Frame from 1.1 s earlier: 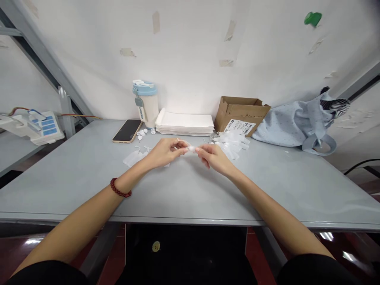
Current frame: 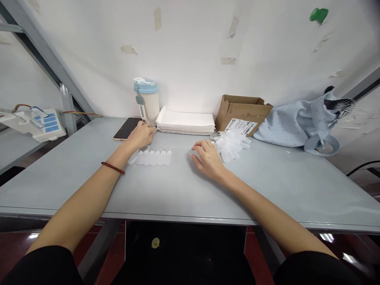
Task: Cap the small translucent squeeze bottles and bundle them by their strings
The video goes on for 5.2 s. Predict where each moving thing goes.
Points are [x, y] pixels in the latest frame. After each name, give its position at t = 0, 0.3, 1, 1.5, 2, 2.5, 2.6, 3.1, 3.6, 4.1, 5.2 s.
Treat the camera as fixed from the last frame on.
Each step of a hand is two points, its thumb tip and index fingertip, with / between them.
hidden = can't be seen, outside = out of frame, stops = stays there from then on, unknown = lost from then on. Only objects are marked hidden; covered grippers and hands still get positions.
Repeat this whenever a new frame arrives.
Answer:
small translucent squeeze bottle: [168, 158] [168, 158] [170, 159] [197, 151] [196, 150] [196, 149] [195, 150] [196, 152] [199, 158] [195, 154] [193, 151]
small white bottle cap: hidden hidden [162, 132] [188, 141] [190, 143] [191, 145] [191, 147] [192, 150] [193, 154] [192, 154] [187, 148]
left hand: [154, 133]/[156, 132] [155, 134]/[157, 137] [163, 135]/[165, 132] [191, 144]/[191, 141] [194, 145]/[191, 142] [193, 145]/[192, 145] [194, 146]/[192, 147] [194, 150]/[193, 152] [193, 156]/[197, 154] [194, 152]/[188, 160] [190, 144]/[186, 153]
right hand: [193, 155]/[190, 151] [185, 160]/[182, 154] [167, 166]/[172, 154] [196, 161]/[194, 141] [193, 154]/[194, 148] [193, 152]/[193, 147] [192, 154]/[192, 147] [194, 153]/[195, 154] [196, 153]/[197, 159] [193, 156]/[194, 158] [191, 155]/[192, 152]

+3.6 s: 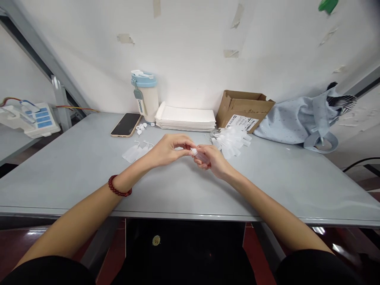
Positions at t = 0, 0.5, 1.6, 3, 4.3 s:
small translucent squeeze bottle: [200, 155] [197, 151] [194, 148] [194, 148] [224, 128]
small white bottle cap: [194, 151] [194, 150] [188, 145] [190, 147] [219, 125]
left hand: [194, 153]/[198, 151] [196, 149]/[189, 157] [191, 141]/[187, 150] [192, 143]/[185, 154] [181, 131]/[179, 136]
right hand: [197, 150]/[198, 156] [194, 153]/[195, 155] [192, 152]/[193, 149] [195, 144]/[195, 154] [223, 128]/[221, 132]

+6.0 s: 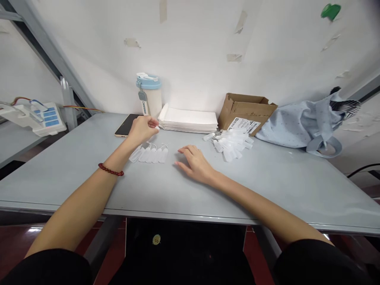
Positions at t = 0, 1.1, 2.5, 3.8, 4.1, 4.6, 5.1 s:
small translucent squeeze bottle: [163, 155] [201, 149] [197, 153] [198, 153] [197, 155] [196, 146] [197, 146]
small white bottle cap: [157, 127] [182, 139] [194, 150] [193, 151] [193, 151] [190, 145] [191, 144]
left hand: [158, 130]/[159, 126] [184, 142]/[183, 137] [193, 152]/[191, 151] [194, 150]/[189, 158] [192, 151]/[194, 154] [193, 142]/[191, 147] [194, 143]/[189, 152]
right hand: [176, 163]/[176, 153] [199, 158]/[195, 140] [194, 159]/[191, 148] [195, 160]/[194, 151] [193, 160]/[196, 149] [198, 149]/[196, 144] [197, 147]/[196, 148]

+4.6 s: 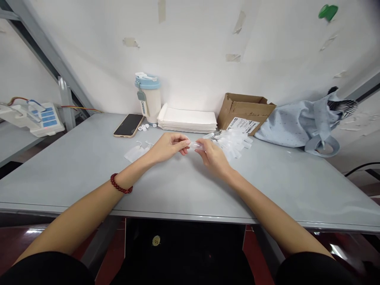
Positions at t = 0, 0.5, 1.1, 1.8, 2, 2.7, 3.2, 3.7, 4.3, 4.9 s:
small translucent squeeze bottle: [195, 146] [196, 146] [197, 147] [196, 152] [199, 151] [250, 133] [251, 127] hidden hidden hidden
small translucent squeeze bottle: [157, 156] [157, 156] [157, 156] [157, 156] [157, 156] [157, 156] [157, 156] [157, 156] [157, 156] [168, 156]
small white bottle cap: hidden hidden hidden hidden hidden hidden hidden [147, 128] [150, 127] [156, 127]
left hand: [192, 142]/[190, 147] [193, 143]/[188, 152] [194, 145]/[190, 152] [195, 149]/[187, 158] [196, 147]/[191, 156] [173, 127]/[172, 132] [142, 127]/[145, 124] [147, 131]/[149, 128] [149, 132]/[151, 128] [156, 130]/[157, 126]
right hand: [197, 149]/[195, 144] [196, 147]/[195, 148] [196, 147]/[197, 154] [194, 147]/[208, 157] [202, 143]/[213, 154] [251, 132]/[248, 127] [250, 126]/[248, 122] [195, 151]/[191, 148] [153, 169]/[161, 149] [165, 163]/[167, 150]

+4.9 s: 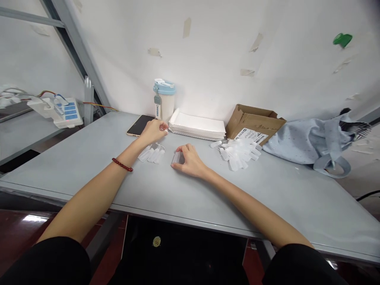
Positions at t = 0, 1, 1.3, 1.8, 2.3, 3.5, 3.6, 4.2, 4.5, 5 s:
small translucent squeeze bottle: [176, 159] [200, 157] [200, 155] [198, 156] [199, 160] [204, 152] [204, 152] [205, 152] [205, 155] [206, 152]
small white bottle cap: [167, 130] [196, 144] [196, 146] [194, 152] [194, 152] [198, 149] [196, 149] [200, 150] [201, 153] [200, 149]
left hand: [167, 133]/[168, 129] [199, 143]/[198, 142] [198, 146]/[198, 145] [196, 151]/[195, 152] [197, 149]/[196, 149] [198, 150]/[200, 147] [199, 152]/[201, 147] [202, 148]/[200, 149] [202, 154]/[202, 143] [203, 147]/[198, 154]
right hand: [172, 165]/[175, 153] [205, 163]/[191, 150] [207, 161]/[191, 150] [209, 164]/[192, 161] [194, 168]/[191, 160] [201, 155]/[199, 148] [202, 155]/[199, 148] [203, 154]/[199, 150] [203, 149]/[201, 160] [202, 153]/[202, 150]

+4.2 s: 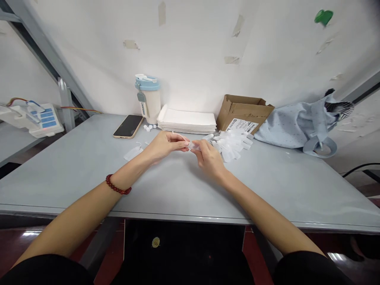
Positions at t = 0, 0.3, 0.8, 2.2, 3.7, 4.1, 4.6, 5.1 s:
small translucent squeeze bottle: [195, 146] [194, 150] [195, 147] [199, 150] [236, 128] [236, 130] hidden hidden
small white bottle cap: [190, 146] [190, 149] [189, 144] [196, 150] [230, 126] hidden hidden hidden
left hand: [191, 143]/[190, 144] [191, 149]/[191, 138] [192, 142]/[187, 150] [198, 151]/[192, 160] [153, 128]/[155, 128] [144, 128]/[148, 125] [148, 131]/[151, 130] [147, 136]/[150, 135]
right hand: [194, 149]/[190, 146] [192, 144]/[192, 156] [192, 148]/[192, 145] [201, 145]/[198, 145] [234, 128]/[234, 125] [232, 128]/[230, 125] [190, 149]/[187, 148] [142, 169]/[152, 150]

